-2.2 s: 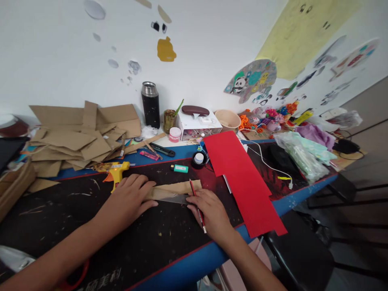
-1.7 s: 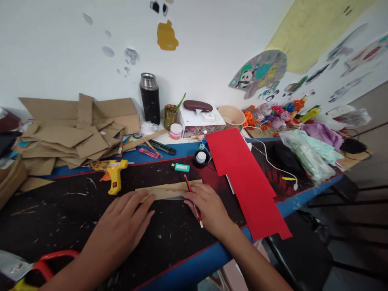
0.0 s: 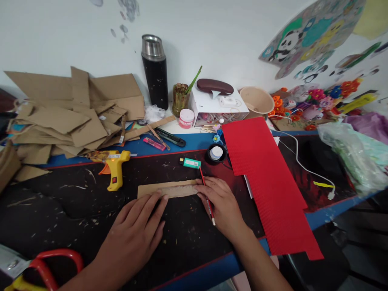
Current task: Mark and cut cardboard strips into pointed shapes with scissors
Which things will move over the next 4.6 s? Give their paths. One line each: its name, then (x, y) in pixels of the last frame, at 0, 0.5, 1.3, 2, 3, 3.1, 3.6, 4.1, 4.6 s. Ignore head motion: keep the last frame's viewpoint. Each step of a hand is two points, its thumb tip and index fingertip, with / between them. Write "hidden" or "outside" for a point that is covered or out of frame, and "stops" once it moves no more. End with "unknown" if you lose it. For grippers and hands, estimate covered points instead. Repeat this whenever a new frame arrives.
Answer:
brown cardboard strip: (171, 189) (174, 189) (175, 189) (174, 189) (173, 189) (173, 188) (175, 192) (177, 194) (169, 208)
clear plastic ruler: (176, 192) (183, 191) (185, 190) (184, 191) (183, 190) (183, 191) (183, 196) (184, 204) (169, 226)
red pencil: (207, 196) (226, 191) (220, 192) (218, 193) (218, 193) (220, 193) (221, 200) (228, 203) (225, 202)
left hand: (159, 217)/(168, 198) (159, 219)/(170, 196) (160, 218)/(168, 198) (160, 219)/(167, 198) (158, 217)/(168, 198) (159, 218)/(168, 198) (159, 207)/(166, 189) (157, 192)/(176, 182) (152, 193)/(173, 191)
right hand: (200, 193)/(190, 185) (214, 187)/(209, 182) (212, 191)/(205, 184) (211, 191)/(203, 184) (211, 191)/(204, 185) (211, 191)/(204, 186) (213, 194)/(206, 193) (218, 194)/(211, 196) (216, 194)/(209, 197)

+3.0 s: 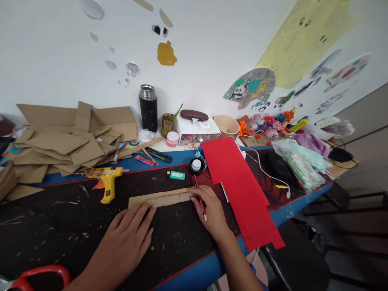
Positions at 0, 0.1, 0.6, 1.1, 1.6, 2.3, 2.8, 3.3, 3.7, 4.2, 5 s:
brown cardboard strip: (161, 198) (162, 197) (163, 200) (164, 204) (157, 218) (157, 216) (158, 218) (155, 224) (155, 227) (155, 227) (155, 224)
clear plastic ruler: (170, 199) (170, 199) (170, 204) (171, 213) (157, 237) (158, 241) (157, 240) (152, 247) (145, 247) (144, 250) (148, 246)
red pencil: (200, 198) (201, 198) (202, 203) (207, 205) (205, 205) (201, 206) (173, 209) (175, 224) (173, 212) (164, 221) (167, 219)
left hand: (148, 225)/(156, 208) (148, 225)/(156, 208) (149, 216)/(155, 200) (147, 202)/(164, 194) (141, 205)/(162, 203) (148, 230)/(159, 216) (149, 231)/(160, 214) (146, 249)/(160, 226) (140, 234)/(156, 217) (138, 236)/(155, 224) (142, 229)/(157, 221)
right hand: (194, 197)/(188, 192) (194, 197)/(188, 193) (195, 199)/(189, 198) (199, 198)/(194, 201) (197, 198)/(193, 202) (193, 200)/(188, 203) (164, 207)/(158, 205) (164, 220)/(157, 221) (162, 210)/(156, 210) (153, 220)/(145, 218) (157, 218)/(149, 215)

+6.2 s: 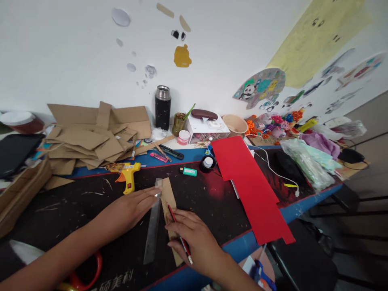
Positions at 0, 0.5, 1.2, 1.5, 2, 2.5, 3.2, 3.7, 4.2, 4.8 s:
red pencil: (180, 233) (183, 214) (183, 200) (182, 200) (180, 198) (179, 195) (176, 195) (175, 195) (175, 197) (175, 208)
right hand: (168, 243)/(162, 230) (174, 214)/(166, 210) (174, 195)/(168, 197) (175, 195)/(167, 197) (173, 191)/(164, 196) (171, 189)/(164, 194) (167, 190)/(161, 191) (167, 191)/(160, 191) (167, 192)/(162, 200) (164, 199)/(164, 211)

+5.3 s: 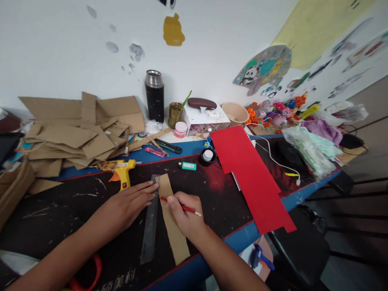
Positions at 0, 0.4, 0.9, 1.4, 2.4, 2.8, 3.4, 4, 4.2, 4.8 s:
brown cardboard strip: (172, 217) (172, 219) (164, 222) (158, 228) (158, 227) (159, 228) (158, 217) stops
clear plastic ruler: (151, 218) (141, 219) (141, 226) (160, 236) (164, 234) (165, 224) (175, 210) (175, 206) (173, 209) (172, 210)
red pencil: (180, 206) (186, 202) (175, 229) (175, 228) (182, 234) (192, 216) (194, 188) (193, 182) (192, 184) (191, 186)
left hand: (148, 202)/(156, 199) (140, 198)/(146, 194) (139, 204)/(144, 194) (149, 213)/(152, 206) (154, 212)/(163, 206) (150, 207)/(158, 208) (168, 202)/(174, 194) (165, 200)/(169, 194) stops
right hand: (168, 197)/(165, 213) (177, 195)/(172, 206) (163, 232)/(157, 229) (166, 227)/(158, 225) (172, 231)/(163, 227) (182, 211)/(175, 211) (187, 182)/(180, 185) (186, 176)/(180, 179) (185, 177)/(179, 180) (183, 180)/(177, 184)

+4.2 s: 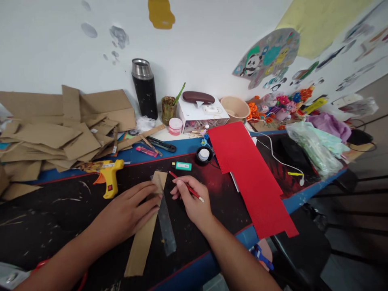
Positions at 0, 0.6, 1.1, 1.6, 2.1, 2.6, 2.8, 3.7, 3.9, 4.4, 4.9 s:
right hand: (177, 180)/(171, 183) (175, 183)/(169, 187) (174, 184)/(168, 188) (174, 184)/(168, 188) (173, 185)/(168, 188) (172, 186)/(167, 189) (172, 186)/(168, 189) (172, 186)/(168, 190) (173, 186)/(167, 190) (173, 186)/(167, 190) (169, 186)/(162, 187)

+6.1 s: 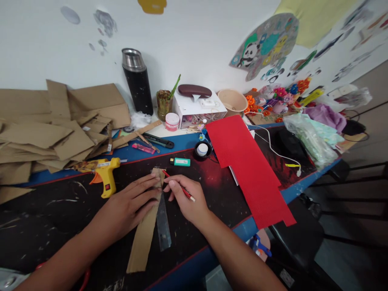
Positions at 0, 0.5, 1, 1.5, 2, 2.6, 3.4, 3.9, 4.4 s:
brown cardboard strip: (149, 220) (149, 220) (149, 220) (149, 220) (149, 220) (148, 220) (149, 220) (150, 217) (150, 212)
red pencil: (178, 186) (177, 185) (177, 186) (180, 197) (183, 201) (183, 187) (187, 189) (184, 179) (170, 186)
left hand: (154, 201)/(163, 195) (154, 200)/(162, 195) (154, 200)/(162, 194) (154, 200)/(162, 194) (154, 200)/(163, 194) (154, 206)/(163, 199) (159, 216)/(167, 202) (146, 229)/(152, 204) (144, 230)/(154, 208)
right hand: (170, 181)/(163, 185) (169, 182)/(161, 185) (168, 182)/(163, 189) (166, 189)/(168, 201) (167, 190)/(171, 207) (173, 183)/(170, 190) (175, 184)/(171, 183) (185, 176)/(173, 170) (155, 220)/(164, 206)

